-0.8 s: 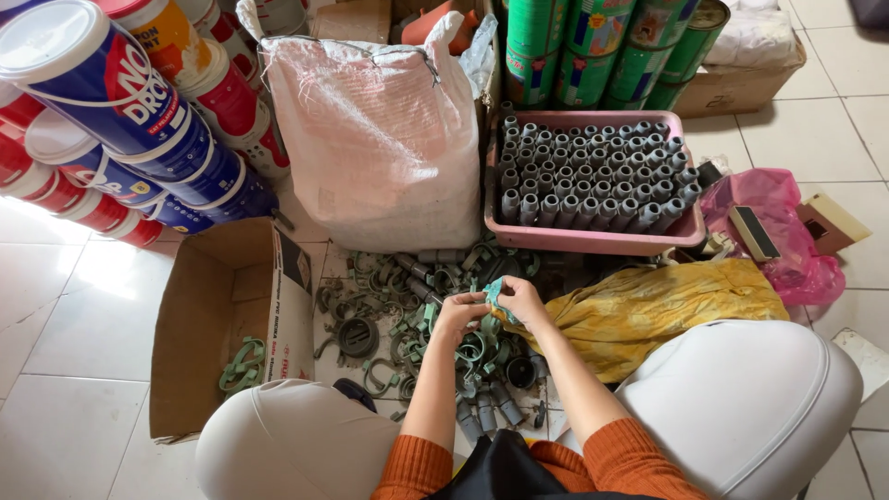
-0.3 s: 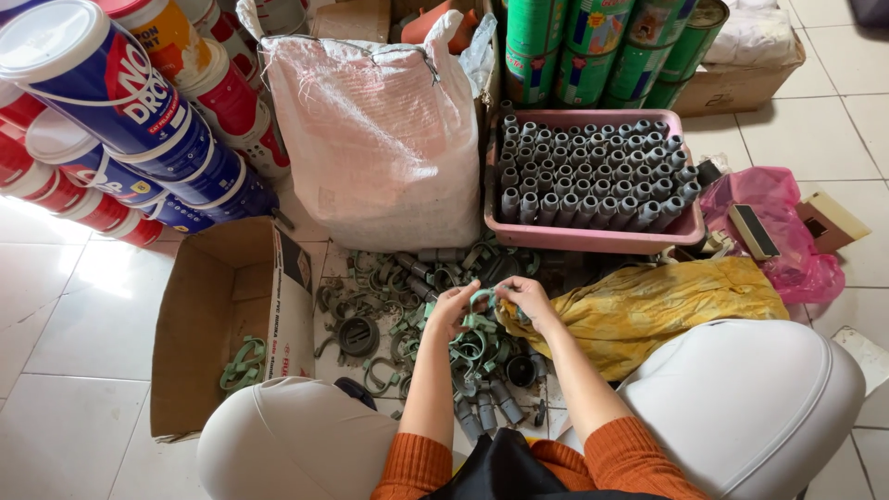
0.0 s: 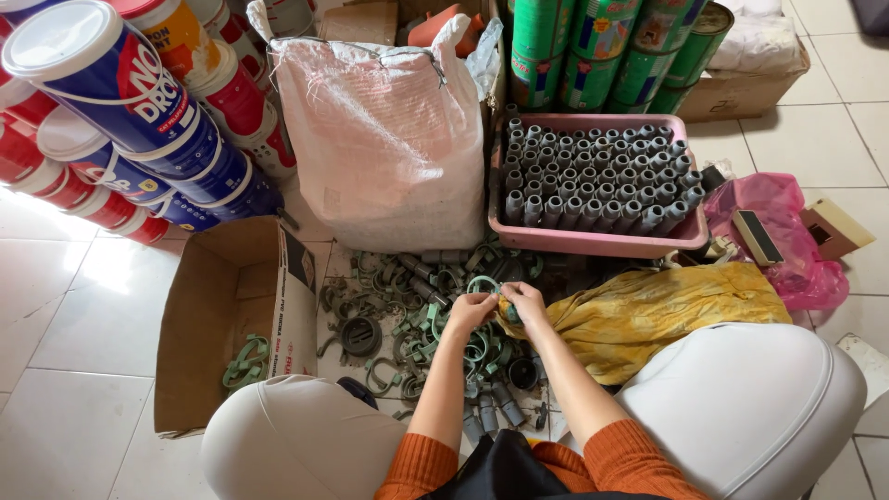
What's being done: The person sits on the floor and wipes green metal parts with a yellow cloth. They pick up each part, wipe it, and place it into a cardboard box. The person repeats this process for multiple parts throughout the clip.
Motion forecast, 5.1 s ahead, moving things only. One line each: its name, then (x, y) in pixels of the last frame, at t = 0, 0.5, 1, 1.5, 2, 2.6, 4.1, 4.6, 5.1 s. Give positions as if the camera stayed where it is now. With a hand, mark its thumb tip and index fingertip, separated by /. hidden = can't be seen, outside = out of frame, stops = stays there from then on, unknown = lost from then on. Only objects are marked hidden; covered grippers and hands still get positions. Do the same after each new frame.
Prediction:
green metal pipe clamp: (482, 283) (478, 284) (472, 294) (478, 292) (481, 284) (484, 281) (502, 295) stops
left hand: (500, 295)/(496, 298) (479, 289)/(477, 289) (485, 294)/(475, 297) (488, 296)/(484, 299) (495, 299)/(490, 292) (500, 303)/(496, 290) (499, 313)/(495, 298) (506, 323)/(501, 304) (510, 319)/(503, 304)
right hand: (498, 287)/(501, 284) (508, 303)/(503, 277) (492, 303)/(487, 294) (494, 301)/(495, 297) (502, 304)/(497, 291) (504, 300)/(504, 294) (542, 294)/(540, 288) (518, 294)/(512, 290) (538, 283)/(539, 284)

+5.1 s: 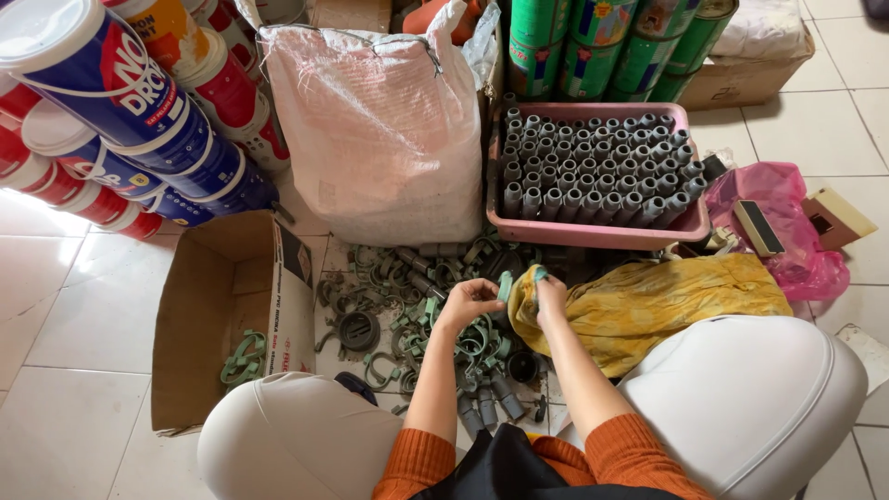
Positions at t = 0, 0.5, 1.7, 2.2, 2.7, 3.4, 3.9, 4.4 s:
green metal pipe clamp: (504, 286) (491, 284) (491, 288) (496, 293) (496, 293) (475, 277) (482, 261) (511, 277)
left hand: (507, 308)/(500, 294) (501, 310)/(498, 293) (486, 299)/(487, 294) (497, 310)/(491, 300) (496, 305)/(494, 298) (473, 293)/(470, 276) (466, 282)/(463, 267) (497, 294)/(493, 281)
right hand: (534, 272)/(535, 273) (491, 283)/(492, 280) (515, 273)/(502, 260) (512, 287)/(496, 280) (502, 288)/(499, 280) (486, 293)/(479, 280) (515, 276)/(525, 272) (505, 284)/(506, 289)

